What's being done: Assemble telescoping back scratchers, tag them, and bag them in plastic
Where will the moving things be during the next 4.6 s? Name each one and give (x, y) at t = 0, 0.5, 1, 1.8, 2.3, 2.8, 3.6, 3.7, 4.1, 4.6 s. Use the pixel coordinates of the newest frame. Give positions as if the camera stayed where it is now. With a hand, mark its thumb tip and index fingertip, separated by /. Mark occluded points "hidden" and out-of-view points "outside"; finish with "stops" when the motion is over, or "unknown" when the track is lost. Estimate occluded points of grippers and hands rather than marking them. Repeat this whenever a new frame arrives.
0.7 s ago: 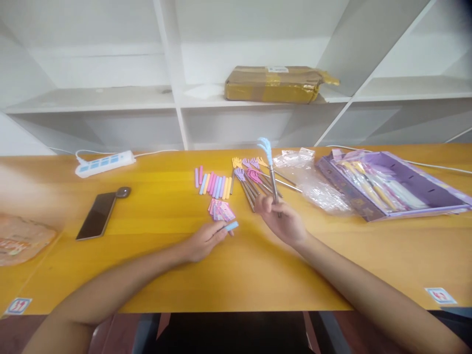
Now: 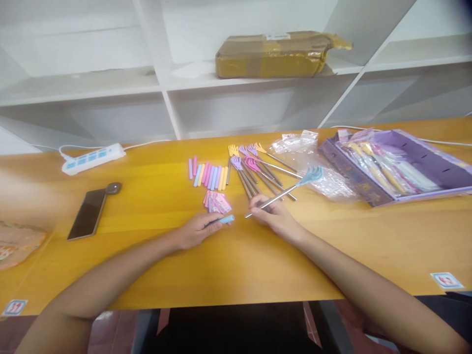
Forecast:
telescoping back scratcher with blue claw: (284, 194) (280, 210) (281, 212) (277, 213) (262, 205) (260, 200) (251, 199) (252, 199) (251, 198) (244, 206)
light blue handle grip: (225, 220) (227, 224) (226, 224) (227, 223) (221, 217) (216, 211) (210, 210) (209, 209) (210, 208) (211, 212)
left hand: (224, 224)/(230, 225) (225, 227)/(228, 230) (225, 227)/(226, 233) (226, 225)/(226, 234) (224, 219)/(225, 227) (218, 213)/(223, 211) (215, 212)/(203, 209) (216, 212)/(203, 209) (218, 211)/(205, 208) (217, 213)/(201, 215)
right hand: (250, 209)/(253, 211) (258, 204)/(247, 217) (255, 208)/(248, 218) (250, 208)/(243, 218) (293, 178)/(285, 185) (294, 174)/(283, 183) (281, 180)/(273, 185) (286, 179)/(274, 184) (285, 178)/(276, 187) (267, 191)/(269, 203)

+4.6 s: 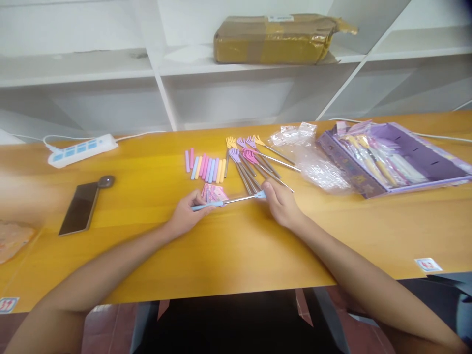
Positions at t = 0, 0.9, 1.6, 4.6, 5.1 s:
telescoping back scratcher with blue claw: (242, 199) (235, 202) (236, 193) (310, 86) (300, 87)
light blue handle grip: (208, 206) (208, 206) (210, 201) (109, 115) (104, 116)
left hand: (214, 207)/(198, 208) (214, 208)/(196, 208) (213, 205)/(215, 203) (105, 125)/(99, 128) (95, 124)/(87, 136)
right hand: (266, 183)/(267, 196) (252, 188)/(256, 204) (255, 191)/(247, 188) unknown

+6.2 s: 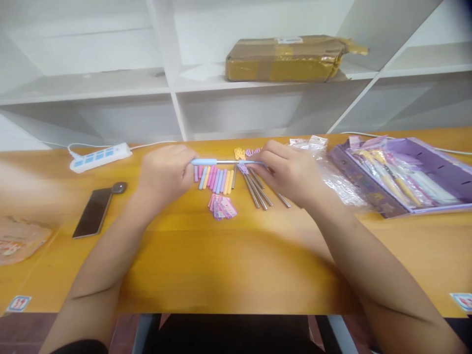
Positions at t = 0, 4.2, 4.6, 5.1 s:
telescoping back scratcher with blue claw: (230, 162) (265, 122) (230, 148) (224, 172)
light blue handle grip: (202, 161) (157, 137) (180, 152) (206, 171)
left hand: (183, 163)/(192, 167) (146, 145)/(152, 149) (171, 159)/(178, 162) (197, 174)/(202, 180)

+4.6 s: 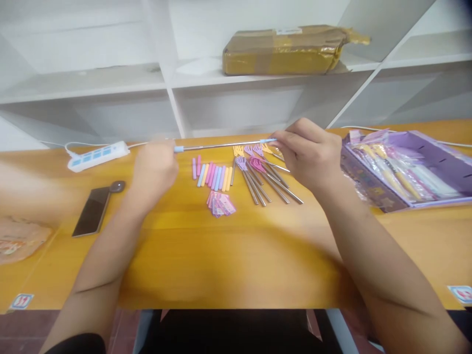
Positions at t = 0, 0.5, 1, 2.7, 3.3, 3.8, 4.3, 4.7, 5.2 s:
telescoping back scratcher with blue claw: (227, 145) (222, 168) (229, 168) (288, 98) (284, 99) (271, 110) (226, 156) (236, 181) (234, 206)
light blue handle grip: (177, 149) (204, 168) (208, 165) hidden hidden hidden (194, 166) (220, 198) (225, 242)
left hand: (168, 156)/(176, 159) (195, 171)/(200, 177) (204, 169)/(206, 171) (93, 125)/(99, 135) (102, 130)/(106, 135) (135, 140)/(137, 143) (189, 174)/(186, 181) (228, 211)/(225, 212) (232, 231)/(233, 241)
right hand: (276, 140)/(269, 138) (240, 166)/(244, 171) (245, 170)/(251, 172) unknown

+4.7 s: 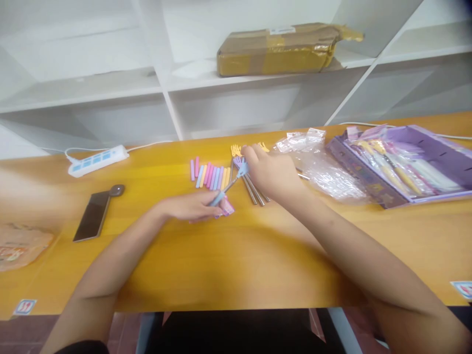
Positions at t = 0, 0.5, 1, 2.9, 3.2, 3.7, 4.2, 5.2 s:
telescoping back scratcher with blue claw: (233, 182) (231, 207) (233, 207) (232, 207) (232, 207) (237, 210) (232, 205) (253, 214)
light blue handle grip: (218, 200) (223, 243) (224, 244) (225, 243) (225, 242) (223, 242) (224, 250) hidden
long clear plastic bag: hidden hidden hidden hidden (329, 161) (281, 119) (203, 209) (172, 209)
left hand: (225, 212)/(223, 213) (230, 232)/(232, 241) (231, 236)/(232, 244) (231, 234)/(232, 240) (231, 233)/(232, 239) (233, 234)/(237, 222) (237, 242)/(232, 251) (216, 208)/(216, 216)
right hand: (252, 160)/(246, 157) (273, 177)/(274, 180) (311, 169)/(317, 170) unknown

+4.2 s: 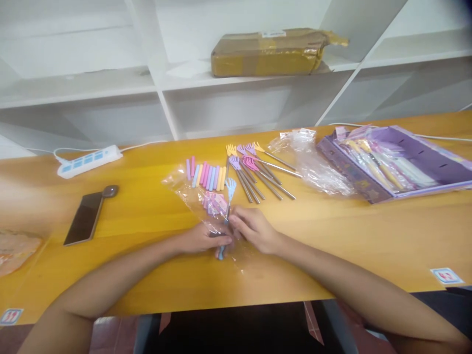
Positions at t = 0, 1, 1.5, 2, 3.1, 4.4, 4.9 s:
telescoping back scratcher with blue claw: (229, 204) (249, 212) (250, 202) stops
long clear plastic bag: (201, 208) (169, 209) (172, 204) (175, 199) (184, 192) (177, 196) (181, 196)
left hand: (235, 241)/(230, 249) (214, 207)/(213, 216) unknown
right hand: (227, 219)/(236, 228) (258, 214)/(255, 216) (258, 205)/(260, 206) (255, 208)/(256, 209) (257, 208)/(258, 208) (255, 211)/(252, 210) (255, 209)/(253, 210)

